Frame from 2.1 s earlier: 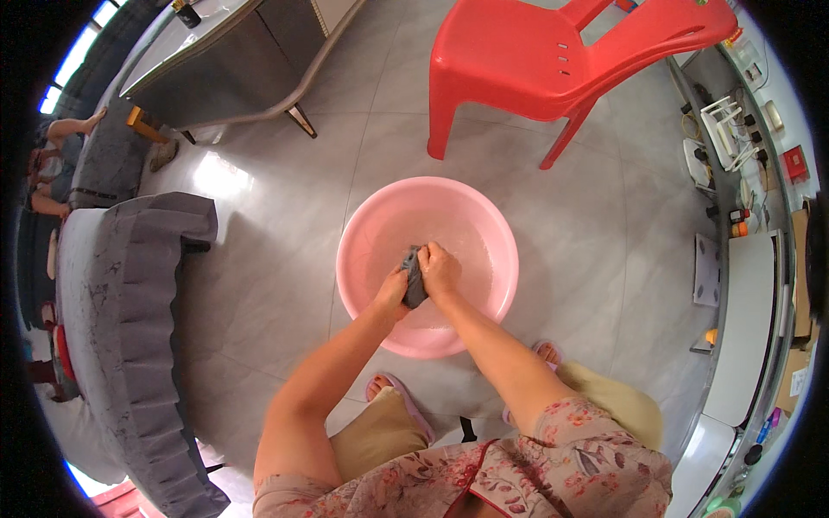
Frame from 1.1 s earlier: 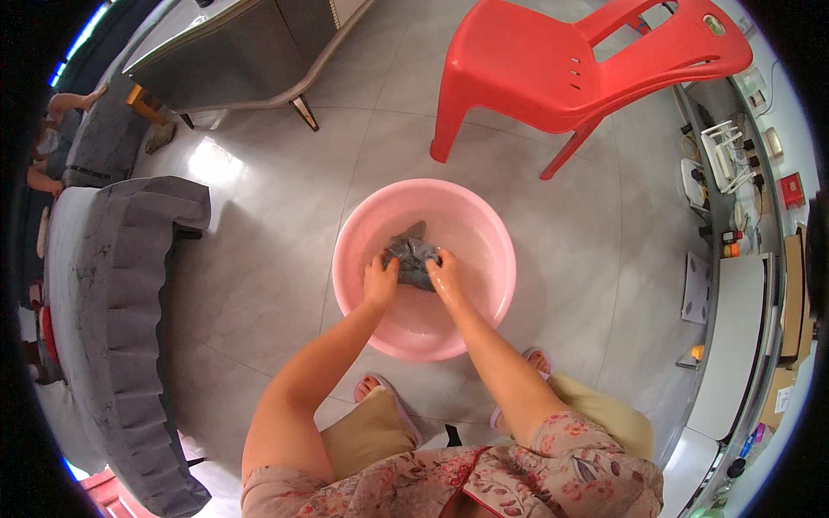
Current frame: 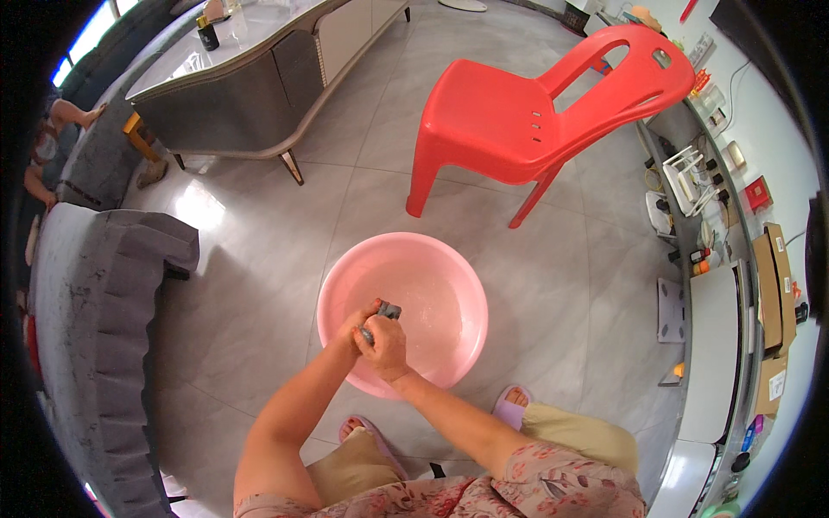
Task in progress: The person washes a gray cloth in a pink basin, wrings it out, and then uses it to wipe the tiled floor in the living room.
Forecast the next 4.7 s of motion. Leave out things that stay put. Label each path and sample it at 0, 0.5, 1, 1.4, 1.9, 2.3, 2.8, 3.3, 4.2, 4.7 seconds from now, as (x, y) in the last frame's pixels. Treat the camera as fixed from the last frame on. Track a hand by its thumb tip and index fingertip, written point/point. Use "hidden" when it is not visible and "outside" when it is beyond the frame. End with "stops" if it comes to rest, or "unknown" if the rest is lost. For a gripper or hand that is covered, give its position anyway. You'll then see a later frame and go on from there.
gray cloth: (385, 315) (392, 328) (392, 328) (396, 334) (401, 342) (391, 346) (383, 353) (397, 356) (402, 339) (400, 348)
left hand: (374, 299)/(386, 304) (378, 293)/(397, 303) (393, 310)/(409, 335) (424, 340)/(425, 361) (400, 310)/(413, 326) (403, 334)/(408, 340) (414, 354)/(430, 347) (396, 319)/(407, 329) (399, 316)/(411, 332) (405, 334)/(409, 332)
right hand: (361, 327)/(373, 329) (389, 303)/(388, 305) (376, 361)/(374, 362) (386, 380)/(383, 379) (388, 314)/(388, 314) (369, 343)/(374, 341) (375, 390)/(393, 380) (380, 324)/(384, 326) (408, 308)/(403, 314) (411, 307)/(413, 313)

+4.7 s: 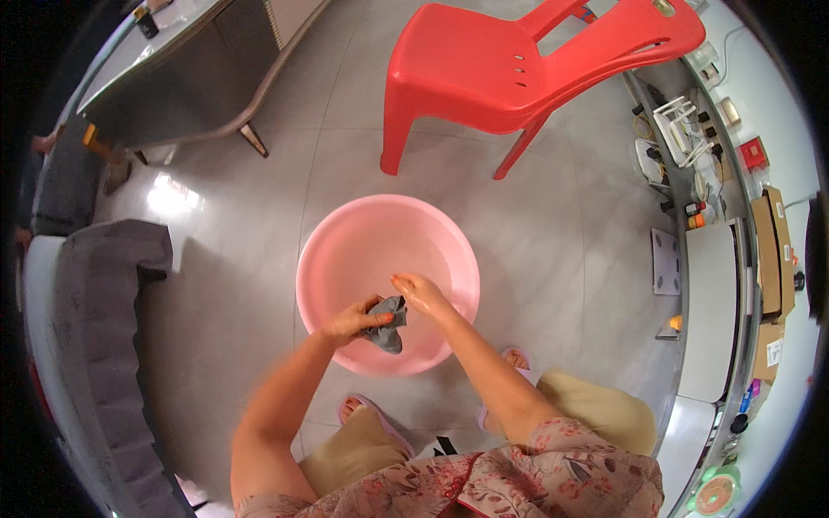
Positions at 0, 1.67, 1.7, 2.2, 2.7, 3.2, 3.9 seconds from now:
gray cloth: (386, 325) (405, 333) (405, 336) hidden hidden hidden hidden
left hand: (389, 310)/(393, 305) (404, 325)/(395, 304) (405, 326)/(397, 307) unknown
right hand: (393, 279)/(395, 284) (422, 321)/(436, 290) (431, 327)/(447, 296) unknown

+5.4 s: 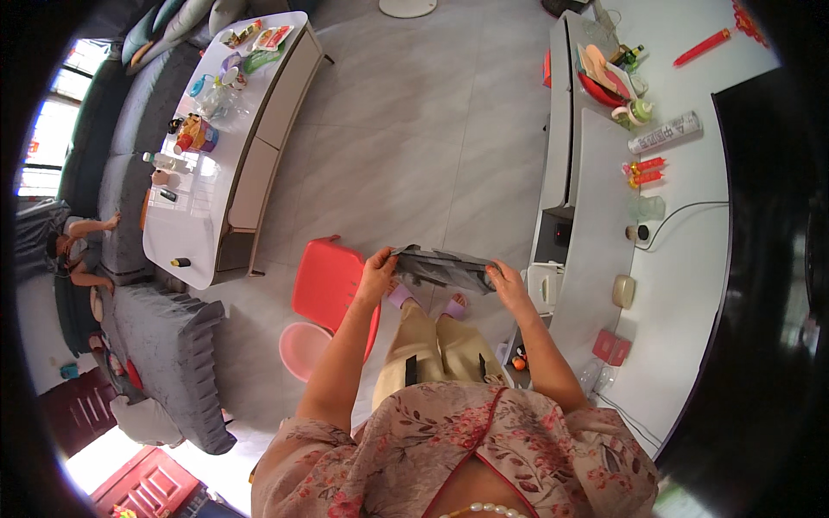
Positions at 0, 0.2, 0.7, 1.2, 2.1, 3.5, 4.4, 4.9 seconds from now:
gray cloth: (442, 268) (436, 241) (440, 171) (472, 79) (404, 22) (456, 62) (458, 155) (451, 109)
left hand: (396, 254)/(401, 254) (398, 240)/(394, 243) (384, 181)/(382, 173) (436, 46)/(441, 58) outside (391, 53)/(394, 54) (415, 159)/(416, 155) (416, 114)/(411, 106)
right hand: (487, 267)/(486, 268) (483, 241)/(485, 241) (488, 147)/(488, 159) (522, 75)/(512, 87) (461, 53)/(445, 55) (515, 78)/(506, 73) (496, 162)/(497, 160) (480, 99)/(483, 91)

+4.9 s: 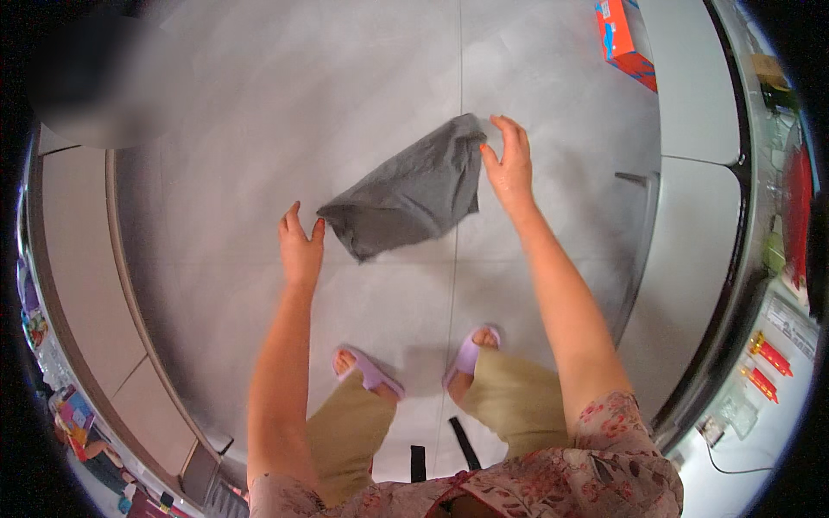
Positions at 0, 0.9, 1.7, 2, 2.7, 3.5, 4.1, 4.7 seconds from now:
gray cloth: (408, 193) (416, 142) (434, 246) (410, 165) (499, 182) (547, 239) (575, 236) (581, 245)
left hand: (319, 222)/(301, 202) (417, 173)/(406, 143) (428, 283)/(426, 256) (428, 207)/(407, 179) (489, 218)/(490, 187) (536, 262)/(544, 237) unknown
right hand: (486, 144)/(495, 119) (410, 97)/(432, 70) (430, 214)/(447, 191) (371, 133)/(376, 102) (513, 135)/(533, 118) (575, 195)/(594, 185) (608, 198)/(623, 191) (617, 206)/(631, 197)

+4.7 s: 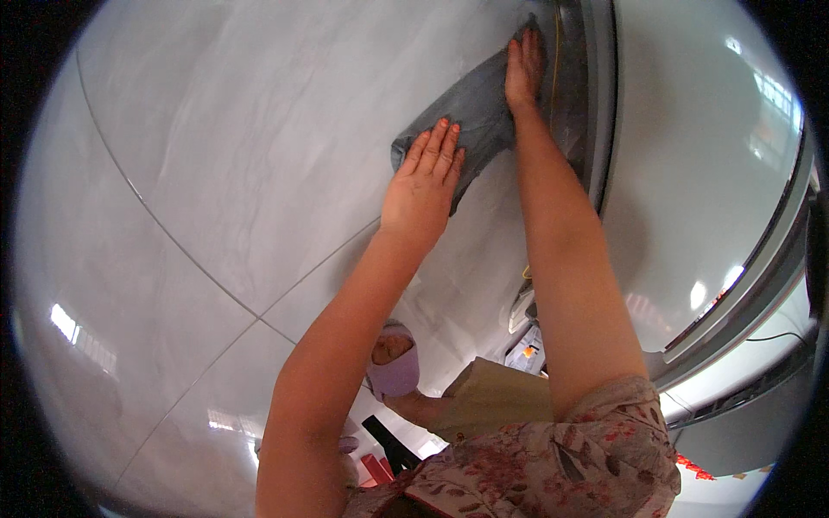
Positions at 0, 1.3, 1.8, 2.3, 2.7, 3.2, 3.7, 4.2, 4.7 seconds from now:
gray cloth: (471, 117) (507, 224) (477, 251) (417, 263) (394, 261) (409, 271) (394, 272) (388, 320) (407, 301)
left hand: (446, 184)/(462, 148) (481, 261)/(491, 241) (442, 283)/(457, 267) (375, 271)/(389, 255) (346, 279)/(356, 257) (355, 263)/(364, 240) (337, 282)/(351, 255) (367, 325)/(361, 314) (441, 292)/(427, 263)
right hand: (511, 41)/(529, 26) (544, 189)/(553, 185) (518, 222)/(531, 218) (470, 251)/(483, 264) (455, 244)/(474, 259) (456, 247)/(446, 223) (423, 297)/(414, 280) (411, 336)/(400, 325) (423, 328)/(422, 304)

